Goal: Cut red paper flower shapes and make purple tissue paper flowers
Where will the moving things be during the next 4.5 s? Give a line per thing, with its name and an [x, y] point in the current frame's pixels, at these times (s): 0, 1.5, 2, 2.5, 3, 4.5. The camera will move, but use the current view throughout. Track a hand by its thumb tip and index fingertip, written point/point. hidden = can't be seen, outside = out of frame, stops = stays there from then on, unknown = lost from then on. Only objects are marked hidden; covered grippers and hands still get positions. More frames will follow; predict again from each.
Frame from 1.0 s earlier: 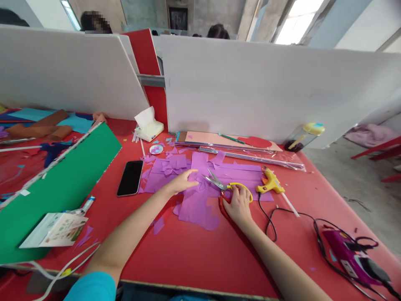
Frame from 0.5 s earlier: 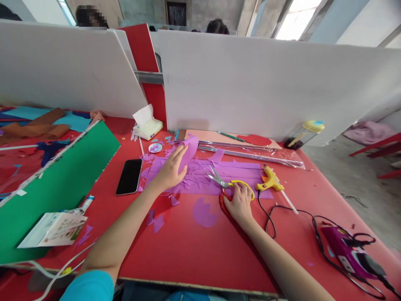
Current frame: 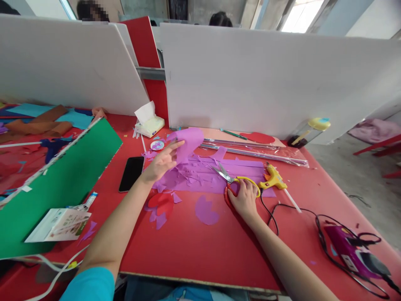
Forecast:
folded purple tissue paper strip: [187, 142] [186, 158] stops
red paper flower template: [161, 203] [172, 195] [179, 197] [180, 194] [175, 177] [175, 176]
purple tissue flower cutout: [157, 217] [157, 217] [157, 217] [157, 217] [157, 217] [196, 208]
purple tissue flower cutout: [206, 211] [206, 211] [206, 211] [206, 211] [206, 211] [215, 207]
left hand: [178, 160]/[184, 140] [172, 177]/[171, 183] [183, 199]/[178, 188] [179, 186]/[180, 186] [169, 190]/[168, 190] [191, 198]/[194, 183]
right hand: [230, 187]/[238, 179] [209, 212]/[204, 206] [209, 212]/[204, 206] [209, 212]/[205, 206] [210, 212]/[205, 206] [211, 221]/[209, 204]

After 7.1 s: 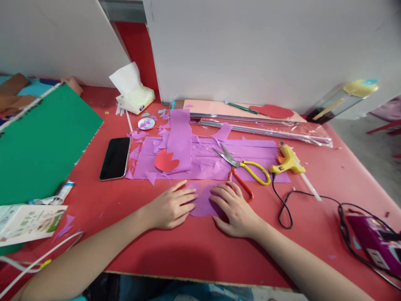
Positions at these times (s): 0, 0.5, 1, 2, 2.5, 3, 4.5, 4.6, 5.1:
purple tissue flower cutout: [195, 200] [188, 209] [186, 207] [187, 208] [189, 202] [187, 198] [188, 190] stops
purple tissue flower cutout: [212, 199] [210, 199] [211, 199] [215, 200] [213, 196] [212, 196] [215, 202] [215, 197] [218, 211]
left hand: [189, 212]/[196, 209] [183, 223]/[187, 222] [181, 195]/[185, 193] [181, 197]/[188, 198] [186, 201]/[193, 193] [176, 186]/[185, 180] [191, 221]/[205, 207] [190, 221]/[205, 204] [193, 243]/[211, 219]
right hand: [216, 216]/[209, 200] [215, 214]/[209, 199] [217, 213]/[214, 202] [228, 198]/[228, 186] [223, 205]/[216, 196] [220, 205]/[215, 207] [227, 201]/[222, 194] [230, 198]/[228, 187] [227, 202]/[222, 204]

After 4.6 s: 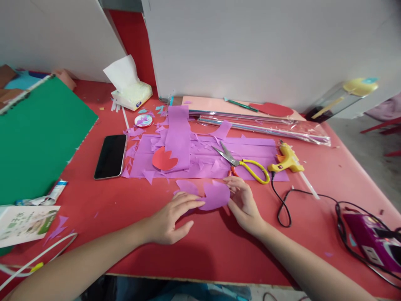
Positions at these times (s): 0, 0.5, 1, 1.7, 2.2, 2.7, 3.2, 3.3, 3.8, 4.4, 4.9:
purple tissue flower cutout: [187, 190] [187, 190] [187, 190] [187, 190] [187, 190] [187, 190] [187, 190] [187, 190] [187, 190] [189, 198] [188, 199]
purple tissue flower cutout: [214, 196] [217, 210] [216, 218] [211, 206] [217, 203] [220, 193] [220, 193] [215, 196] [207, 202] [218, 200] [214, 201]
left hand: [189, 221]/[204, 204] [192, 243]/[210, 219] [193, 237]/[211, 218] [190, 233]/[206, 205] [191, 222]/[206, 204] [187, 209]/[198, 208] [185, 210]/[194, 211] [188, 216]/[200, 212] [190, 221]/[204, 207] [181, 200]/[192, 197] [175, 195]/[188, 191]
right hand: [229, 197]/[228, 186] [227, 201]/[222, 204] [214, 211]/[211, 200] [217, 220]/[214, 195] [221, 197]/[219, 186] [229, 189]/[229, 182] [229, 190]/[222, 184] [222, 196]/[216, 183] [213, 219]/[208, 204] [225, 190]/[225, 200] [221, 193]/[222, 192]

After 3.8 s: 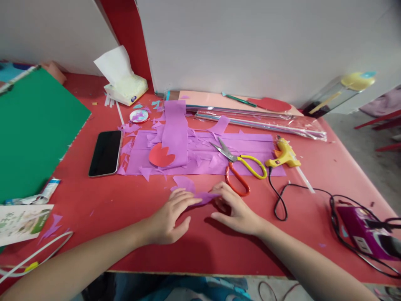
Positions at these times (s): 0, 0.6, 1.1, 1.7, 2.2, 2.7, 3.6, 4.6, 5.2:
purple tissue flower cutout: [183, 185] [187, 194] [185, 195] [187, 196] [187, 201] [185, 205] stops
purple tissue flower cutout: [205, 198] [216, 196] [212, 196] [208, 196] [209, 199] stops
left hand: [188, 217]/[201, 203] [179, 197]/[190, 193] [173, 192]/[185, 187] [183, 203]/[193, 204] [178, 191]/[188, 192] [196, 181]/[199, 186] [201, 182]/[202, 185] stops
right hand: [211, 215]/[206, 200] [223, 186]/[223, 195] [219, 189]/[219, 188] [213, 205]/[204, 200] [223, 192]/[217, 187] [212, 192]/[204, 192] [212, 181]/[210, 181] [207, 182]/[207, 183] [207, 181]/[206, 183]

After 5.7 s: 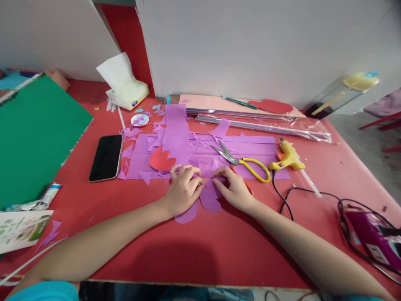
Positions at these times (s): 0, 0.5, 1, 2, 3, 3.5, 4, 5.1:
purple tissue flower cutout: [211, 196] [214, 205] [213, 206] [212, 206] [211, 207] stops
right hand: [216, 181]/[215, 177] [214, 185]/[210, 184] [209, 190]/[206, 187] stops

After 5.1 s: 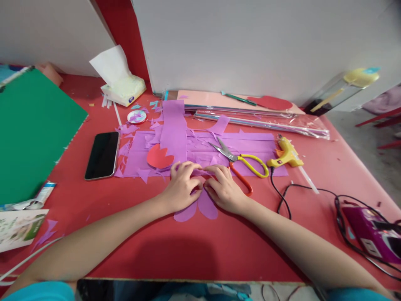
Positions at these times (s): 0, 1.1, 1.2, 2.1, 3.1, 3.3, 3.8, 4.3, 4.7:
purple tissue flower cutout: [207, 205] [205, 204] [205, 204] [209, 185] [209, 199] stops
left hand: [201, 187]/[200, 189] [202, 184]/[202, 184] [203, 184]/[203, 185] [197, 177]/[197, 178] [199, 186]/[197, 190] stops
right hand: [207, 185]/[206, 186] [207, 185]/[206, 185] [207, 185]/[206, 186] [213, 176]/[220, 182] [206, 191]/[206, 189] [207, 190]/[206, 190] [207, 188]/[206, 190] [206, 189]/[207, 189] [207, 187]/[208, 186]

